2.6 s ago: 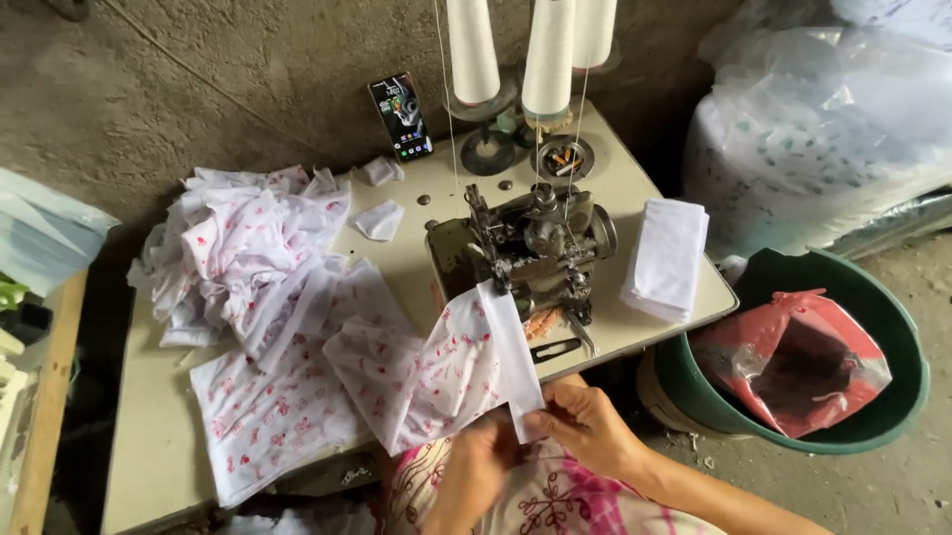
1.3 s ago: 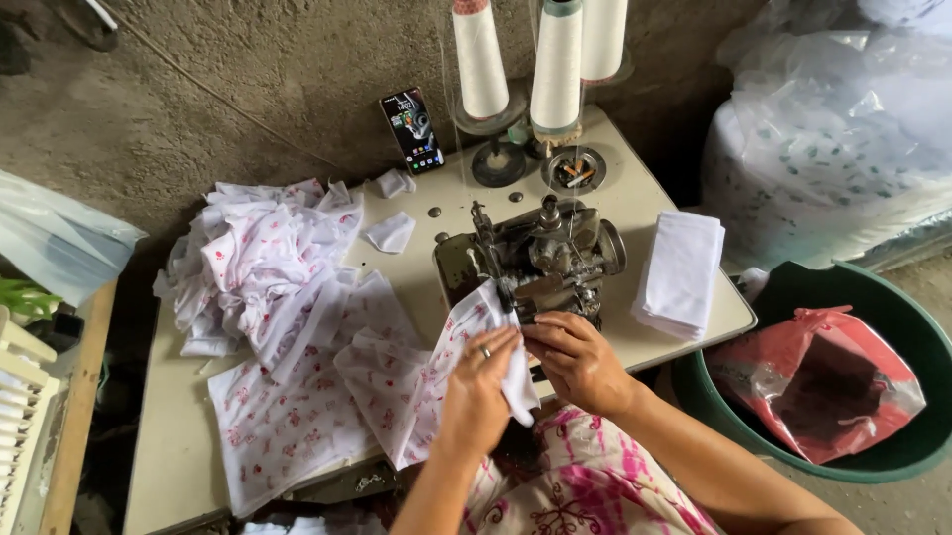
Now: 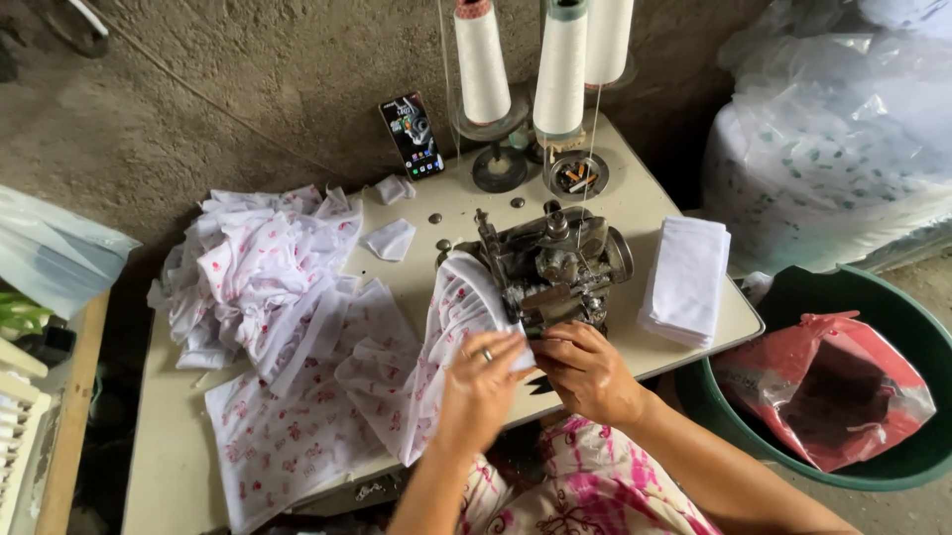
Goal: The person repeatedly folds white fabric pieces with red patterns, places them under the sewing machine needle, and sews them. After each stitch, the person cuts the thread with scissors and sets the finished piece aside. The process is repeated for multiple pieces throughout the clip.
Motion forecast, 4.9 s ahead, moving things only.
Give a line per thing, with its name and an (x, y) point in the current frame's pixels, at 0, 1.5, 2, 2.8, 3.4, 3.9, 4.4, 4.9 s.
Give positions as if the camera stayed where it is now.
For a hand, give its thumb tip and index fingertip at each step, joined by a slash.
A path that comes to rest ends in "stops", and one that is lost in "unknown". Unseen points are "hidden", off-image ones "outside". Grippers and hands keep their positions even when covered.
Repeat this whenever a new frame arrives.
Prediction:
white fabric piece with red print: (424, 357) (395, 342) (410, 387) (359, 471) (342, 418) (322, 419) (329, 412) (356, 423)
plain white fabric strip: (491, 302) (450, 276) hidden hidden hidden hidden hidden hidden
left hand: (520, 362)/(525, 343) (488, 307)/(482, 282) (527, 352)/(523, 330) (188, 527)/(179, 502) (276, 382)/(229, 387) (384, 390)/(387, 361) (385, 405)/(389, 384) (358, 370)/(342, 377)
right hand: (537, 369)/(532, 361) (569, 388)/(563, 380) (559, 397)/(556, 387) (528, 351)/(547, 290) (526, 309)/(607, 228) (614, 299)/(619, 292) (641, 453)/(657, 492) (544, 488)/(492, 419)

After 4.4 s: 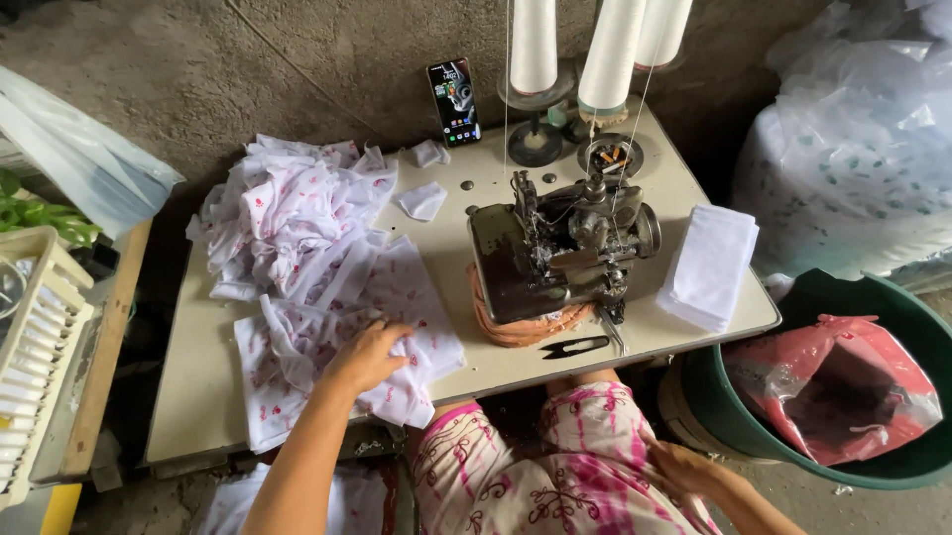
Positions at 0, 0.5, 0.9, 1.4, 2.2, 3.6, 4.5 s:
white fabric piece with red print: (350, 354) (383, 354) (412, 391) (471, 483) (308, 312) (383, 339) (383, 339)
left hand: (401, 356)/(406, 337) (388, 309)/(373, 313) (349, 362)/(338, 378) outside (162, 411)/(146, 408) (649, 331)/(648, 327) (661, 323)/(679, 305)
right hand: (640, 433)/(651, 471) (553, 434)/(508, 370) (444, 371)/(434, 375) (509, 412)/(497, 419) (456, 287)/(433, 284) (685, 305)/(688, 302) (770, 255)/(786, 240)

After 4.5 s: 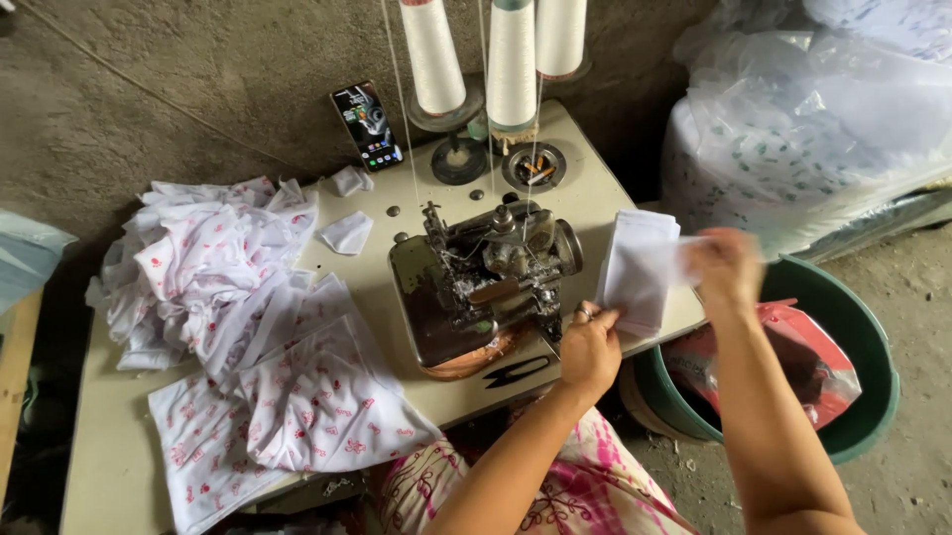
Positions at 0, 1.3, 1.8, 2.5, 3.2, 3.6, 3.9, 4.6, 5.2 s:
white fabric piece with red print: (327, 404) (327, 404) (327, 404) (327, 404) (338, 409) (345, 409) (339, 417) (375, 396) (370, 394)
plain white fabric strip: (654, 270) (407, 428) (412, 440) (363, 435) (368, 399) (377, 390) (364, 392) (446, 395) (501, 426)
left hand: (607, 330)/(622, 310) (356, 419)/(355, 420) (330, 413)/(341, 423) (283, 421)/(279, 413) (324, 373)/(322, 371) (346, 361)/(336, 358) (320, 364)/(320, 357) (404, 335)/(406, 322) (514, 367)/(481, 322)
right hand: (701, 251)/(714, 235) (450, 427)/(448, 426) (480, 479)/(459, 475) (441, 466)/(464, 473) (410, 443)/(414, 432) (404, 428)/(407, 422) (401, 440)/(405, 431) (492, 466)/(493, 464) (517, 479)/(513, 468)

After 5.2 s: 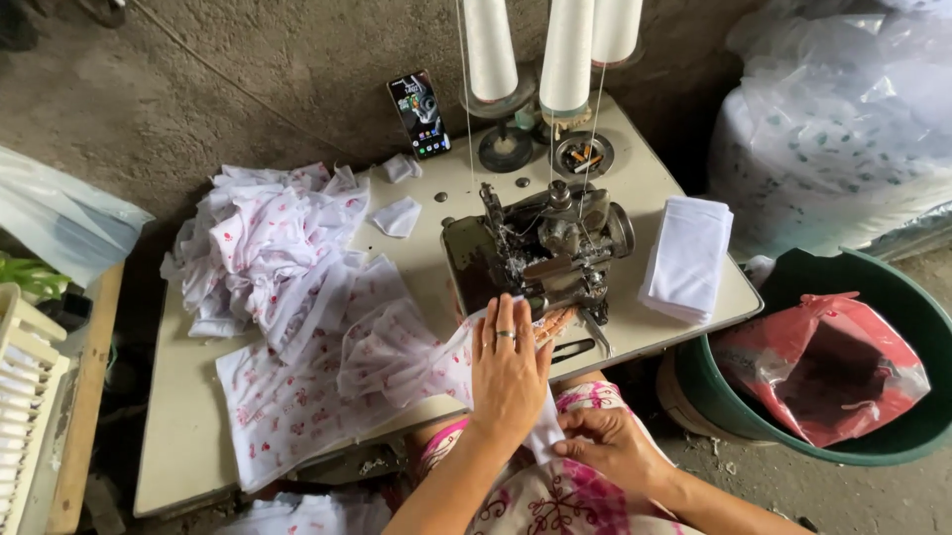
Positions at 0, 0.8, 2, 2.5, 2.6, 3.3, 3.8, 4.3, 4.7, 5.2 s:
white fabric piece with red print: (416, 361) (419, 355) (418, 333) (424, 332) (425, 329) (415, 319) (398, 335) (464, 372) (499, 387) (267, 225)
plain white fabric strip: (538, 401) (524, 344) (497, 291) (485, 272) (482, 268) (465, 251) (459, 257) (542, 330) (503, 367) hidden
left hand: (554, 342)/(523, 299) (529, 337)/(526, 316) (517, 331)/(523, 317) (524, 338)/(526, 330) (522, 334)/(523, 323) (517, 314)/(519, 307) (465, 273)/(452, 247) (569, 358)/(566, 325) (510, 423)/(511, 385) (328, 303)/(288, 302)
right hand: (554, 450)/(550, 439) (554, 355)/(536, 346) (548, 335)/(527, 328) (543, 334)/(534, 329) (540, 342)/(537, 337) (565, 379)/(559, 332) (518, 385)/(510, 370) (516, 426)/(494, 390) (517, 425)/(502, 402) (531, 523)/(478, 523)

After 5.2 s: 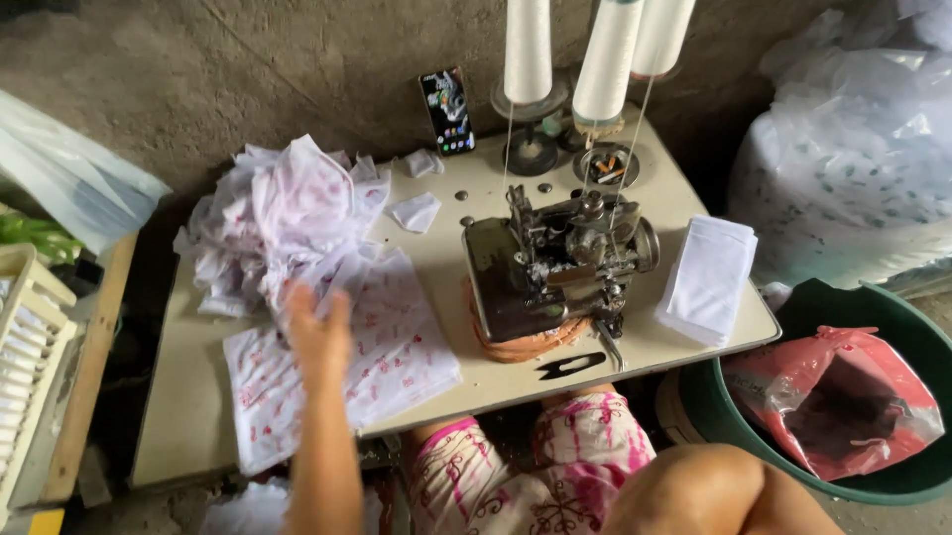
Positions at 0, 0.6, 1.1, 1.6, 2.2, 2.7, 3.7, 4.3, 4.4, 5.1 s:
white fabric piece with red print: (350, 360) (350, 360) (329, 367) (334, 365) (336, 360) (348, 337) (367, 431) (283, 321) (281, 316) (361, 387)
left hand: (346, 292)/(305, 288) (445, 375)/(436, 355) (445, 373)/(440, 373) (410, 343)/(407, 331) (443, 370)/(435, 368) (311, 296)/(323, 289) (280, 392)/(286, 366) (91, 285)/(85, 268) (68, 278)/(62, 261) (211, 398)/(204, 392)
right hand: outside (472, 481)/(426, 468) (471, 414)/(456, 386) (460, 426)/(452, 385) (468, 421)/(452, 383) (457, 444)/(449, 389) (393, 371)/(395, 372) (387, 236)/(384, 249) (379, 245)/(373, 254) (440, 442)/(436, 443)

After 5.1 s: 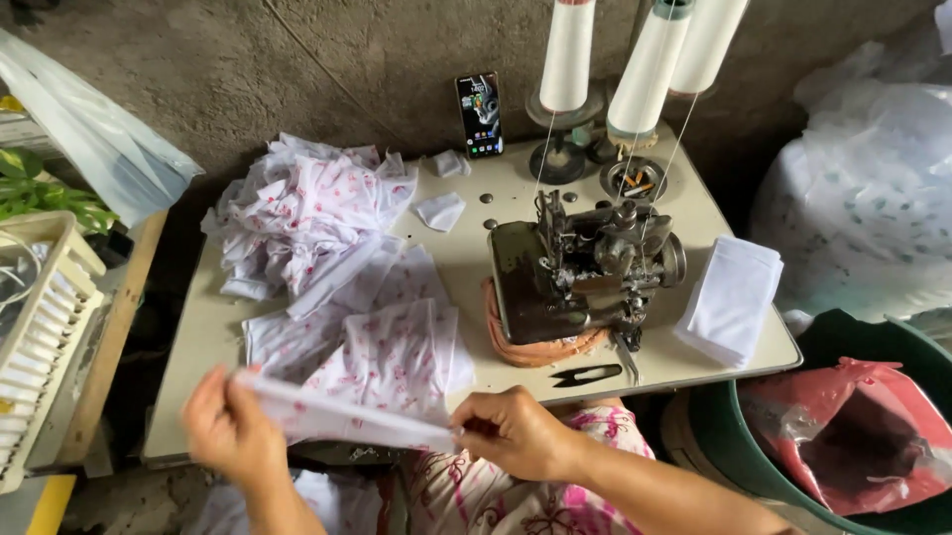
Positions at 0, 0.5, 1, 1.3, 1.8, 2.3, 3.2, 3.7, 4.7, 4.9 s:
white fabric piece with red print: (379, 379) (414, 358) (401, 362) stops
plain white fabric strip: (732, 297) (732, 297) (732, 297) (734, 290) (731, 293) (733, 294) (608, 391) (497, 418) (467, 391) (466, 406)
left hand: (234, 378)/(227, 371) (408, 312)/(393, 295) (391, 373)/(383, 366) (424, 409)/(416, 403) (656, 363)/(657, 358) (704, 332)/(695, 318) (626, 383)/(629, 391) (472, 383)/(470, 376) (408, 402)/(410, 400) (410, 417)/(412, 415)
right hand: (456, 439)/(452, 440) (545, 460)/(537, 445) (717, 356)/(703, 344) (712, 340)/(709, 341) (706, 342)/(713, 338) (715, 341)/(715, 337) (660, 422)/(647, 302) (516, 418)/(522, 421) (512, 412)/(508, 411) (515, 420)/(510, 419)

